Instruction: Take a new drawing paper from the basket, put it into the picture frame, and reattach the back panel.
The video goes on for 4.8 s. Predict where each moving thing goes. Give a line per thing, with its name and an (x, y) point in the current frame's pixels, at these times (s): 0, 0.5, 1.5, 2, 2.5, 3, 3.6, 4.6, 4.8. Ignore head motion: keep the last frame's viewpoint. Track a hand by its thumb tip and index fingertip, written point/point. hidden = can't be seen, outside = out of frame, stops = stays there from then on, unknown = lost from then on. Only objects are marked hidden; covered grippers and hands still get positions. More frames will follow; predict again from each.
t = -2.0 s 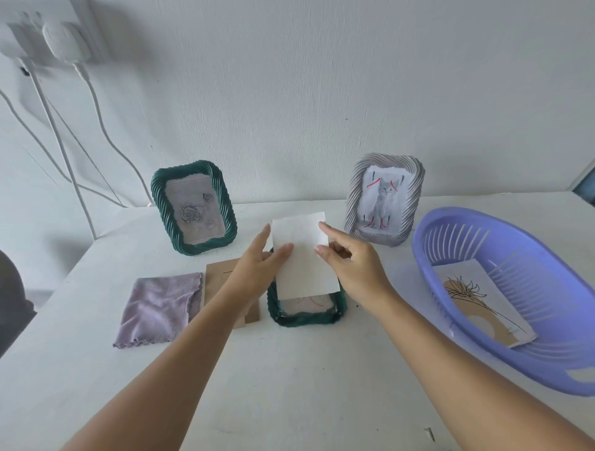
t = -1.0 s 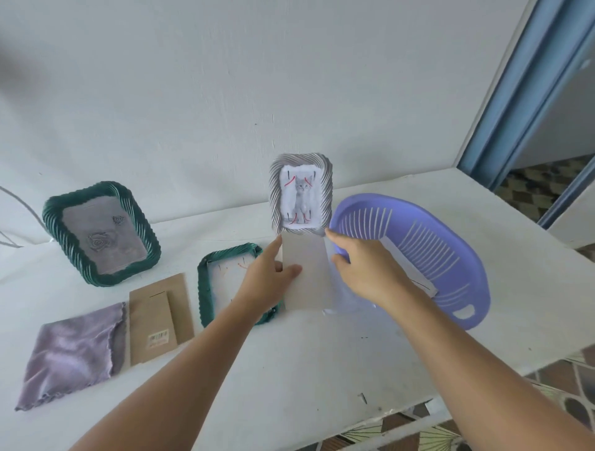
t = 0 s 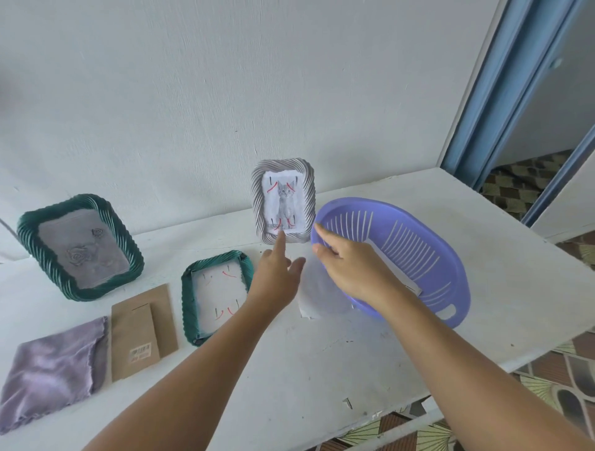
paper with plant drawing: (393, 268) (374, 280) (374, 257) (310, 211) (227, 258) (207, 279) (218, 294) (223, 297) (224, 296)
left hand: (302, 255)/(280, 227) (334, 253)/(311, 226) (336, 253)/(309, 226) (284, 196)/(283, 183) (188, 234)/(182, 218) (191, 281)/(179, 245) (196, 292)/(190, 265) (205, 295)/(200, 282) (209, 294)/(201, 281)
right hand: (319, 242)/(318, 218) (365, 267)/(370, 240) (380, 229)/(370, 213) (318, 195)/(327, 206) (224, 238)/(216, 215) (214, 270)/(207, 241) (228, 279)/(214, 255) (233, 286)/(228, 267) (235, 283)/(231, 266)

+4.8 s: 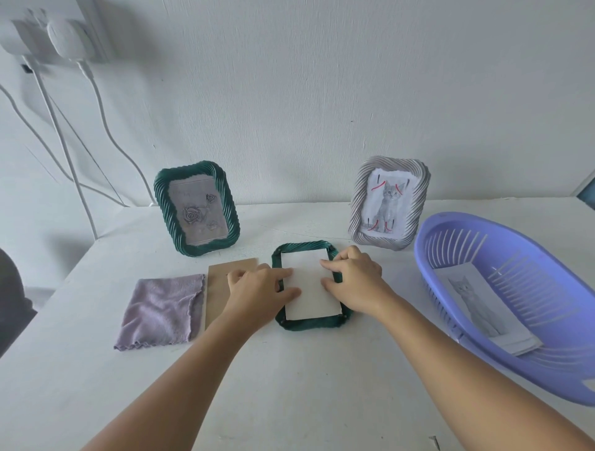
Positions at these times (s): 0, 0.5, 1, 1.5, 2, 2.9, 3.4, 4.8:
paper with plant drawing: (309, 285) (309, 284) (308, 283) (308, 284) (316, 312) (316, 312) hidden hidden
brown cardboard back panel: (223, 287) (223, 287) (237, 296) (233, 275) (296, 260) (306, 270) (309, 280) (308, 284)
left hand: (298, 279)/(290, 264) (296, 276)/(287, 259) (252, 280)/(232, 266) (240, 260)/(229, 241) (302, 242)/(290, 221) (290, 266)/(278, 229) (294, 276)/(280, 241) (289, 263)/(276, 245)
right hand: (322, 275)/(320, 257) (323, 276)/(321, 258) (324, 277)/(319, 260) (323, 273)/(319, 254) (313, 251)/(312, 218) (322, 266)/(328, 225) (320, 275)/(327, 235) (327, 264)/(334, 243)

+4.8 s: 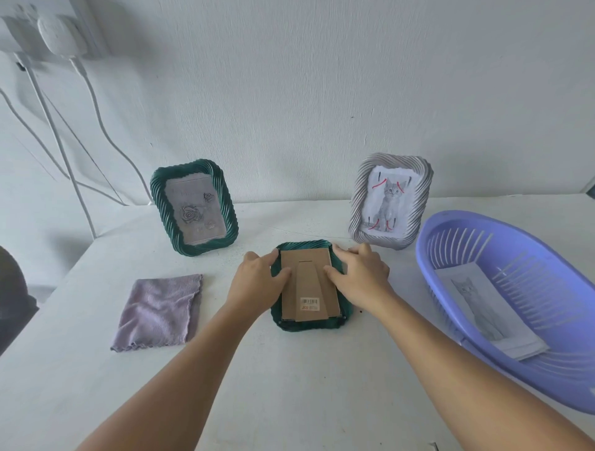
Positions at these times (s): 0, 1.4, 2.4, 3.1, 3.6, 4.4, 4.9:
left hand: (288, 263)/(275, 245) (286, 267)/(277, 248) (286, 267)/(278, 251) (287, 271)/(282, 251) (288, 326)/(290, 303) (289, 322)/(290, 308) (289, 312)/(289, 304)
right hand: (326, 264)/(334, 243) (325, 264)/(332, 244) (324, 264)/(331, 246) (321, 267)/(324, 246) (320, 316)/(316, 284) stops

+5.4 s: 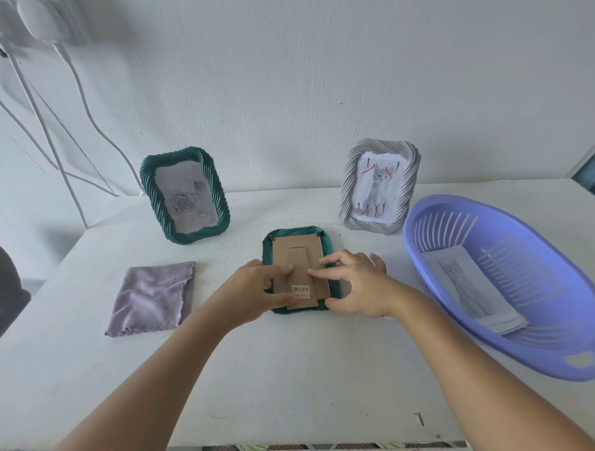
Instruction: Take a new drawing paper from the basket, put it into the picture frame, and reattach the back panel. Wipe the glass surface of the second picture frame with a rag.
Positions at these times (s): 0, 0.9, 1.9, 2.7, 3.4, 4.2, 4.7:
paper with plant drawing: hidden hidden hidden (253, 218) (267, 253) (252, 278) (252, 278)
green picture frame: (299, 270) (299, 270) (285, 226) (265, 231) (276, 261) (280, 278) (280, 280)
brown cardboard back panel: (298, 271) (299, 268) (285, 230) hidden hidden hidden hidden
left hand: (297, 294)/(292, 262) (276, 266)/(252, 236) (268, 238)/(238, 199) (231, 207)/(246, 197) (259, 251)/(235, 212) (246, 258)/(233, 236) (136, 288)/(109, 266)
right hand: (324, 299)/(307, 270) (331, 261)/(337, 231) (321, 237)/(322, 197) (289, 220)/(299, 183) (295, 242)/(299, 203) (295, 260)/(304, 230) (297, 260)/(303, 230)

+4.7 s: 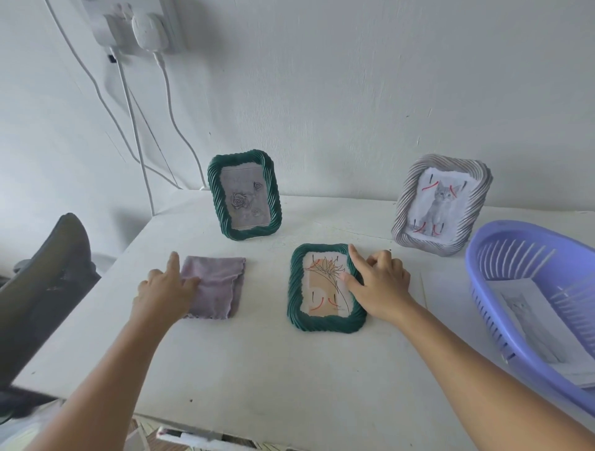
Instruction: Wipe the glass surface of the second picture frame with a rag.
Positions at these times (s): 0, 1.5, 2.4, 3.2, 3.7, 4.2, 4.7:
lilac rag: (210, 286) (335, 283) (324, 277) (331, 276) (328, 271) (323, 273) (328, 278)
left hand: (193, 275)/(172, 252) (302, 274)/(290, 243) (305, 321)/(292, 251) stops
right hand: (344, 270)/(353, 241) (340, 259)/(360, 214) (321, 278)/(317, 263) (333, 268)/(330, 258) (328, 264)/(323, 255) (320, 268)/(312, 257) (329, 273)/(318, 260)

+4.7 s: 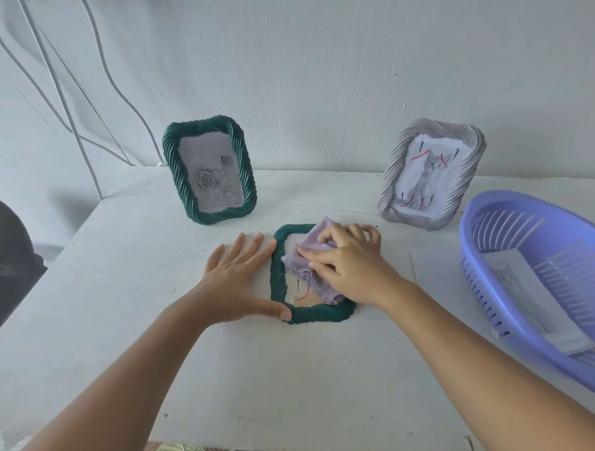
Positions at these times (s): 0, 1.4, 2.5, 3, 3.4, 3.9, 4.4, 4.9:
lilac rag: (314, 262) (330, 270) (313, 286) (331, 290) (320, 291) (326, 285) (313, 284) (324, 275)
right hand: (315, 256)/(301, 242) (329, 268)/(322, 254) (306, 287)/(292, 275) (322, 286)/(307, 273) (312, 290)/(298, 280) (314, 279)/(303, 268) (299, 278)/(297, 266) (312, 271)/(308, 259)

